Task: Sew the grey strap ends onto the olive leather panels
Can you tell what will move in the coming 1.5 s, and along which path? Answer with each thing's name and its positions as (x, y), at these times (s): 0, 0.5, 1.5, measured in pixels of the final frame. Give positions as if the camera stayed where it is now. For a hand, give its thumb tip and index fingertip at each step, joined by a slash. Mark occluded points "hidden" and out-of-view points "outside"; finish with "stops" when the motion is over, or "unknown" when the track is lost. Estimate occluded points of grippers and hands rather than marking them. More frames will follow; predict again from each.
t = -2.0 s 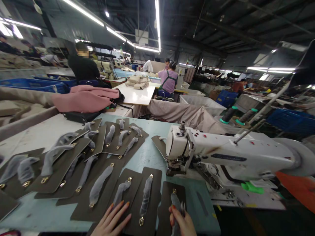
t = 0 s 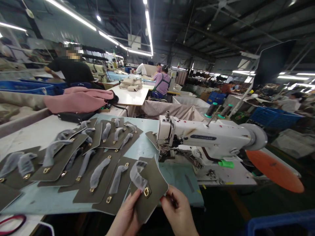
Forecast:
olive leather panel with grey strap: (147, 186) (174, 202) (176, 189)
right hand: (160, 196)/(155, 191) (179, 196)/(180, 206) (194, 177)/(197, 189)

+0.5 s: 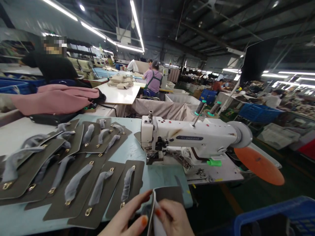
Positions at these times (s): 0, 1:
olive leather panel with grey strap: (154, 215) (157, 199)
right hand: (159, 208)/(161, 218) (178, 183)/(182, 195)

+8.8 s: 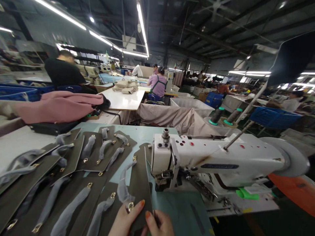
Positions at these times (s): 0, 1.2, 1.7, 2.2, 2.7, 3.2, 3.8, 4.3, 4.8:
olive leather panel with grey strap: (135, 187) (144, 170) (145, 168) (147, 168) (145, 167) (143, 166) (133, 174) (133, 175) hidden
small thread snips: hidden (163, 192) (163, 192) (164, 191) (163, 190) (162, 193) (165, 202) (166, 206) (168, 206)
left hand: (146, 199)/(144, 210) (153, 179)/(152, 179) (155, 179)/(154, 180) (153, 185)/(153, 186) (153, 181)/(153, 184) (152, 178)/(152, 182) (154, 182)/(153, 189) (153, 183)/(153, 189) unknown

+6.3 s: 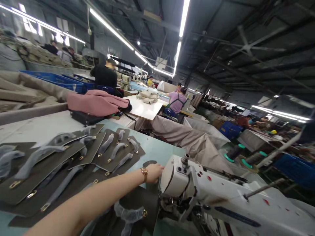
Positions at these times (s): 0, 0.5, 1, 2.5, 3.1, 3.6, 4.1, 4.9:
olive leather panel with grey strap: (131, 212) (131, 212) (127, 216) (125, 213) (128, 203) stops

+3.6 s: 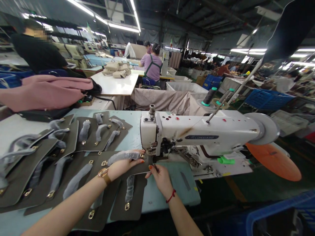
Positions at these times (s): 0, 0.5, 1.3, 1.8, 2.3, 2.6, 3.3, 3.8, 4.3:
olive leather panel with grey strap: (124, 163) (123, 163) (123, 163) (124, 159) (124, 154) (126, 158) (124, 159) stops
small thread snips: (156, 168) (156, 168) (155, 170) (155, 165) (155, 161) (155, 161) (155, 160) (162, 181) (161, 183)
left hand: (142, 161)/(144, 153) (142, 161)/(144, 153) (143, 162)/(144, 156) (144, 156)/(142, 153) (144, 152)/(139, 154) (139, 164)/(140, 161) (147, 159)/(144, 169) (148, 159)/(146, 168) (147, 156)/(149, 163)
right hand: (151, 164)/(147, 175) (151, 165)/(148, 179) (150, 166)/(151, 176) (150, 161)/(149, 170) (150, 157)/(148, 166) (150, 156)/(148, 165) (150, 157)/(148, 166) (157, 178)/(156, 186) (156, 180)/(155, 189)

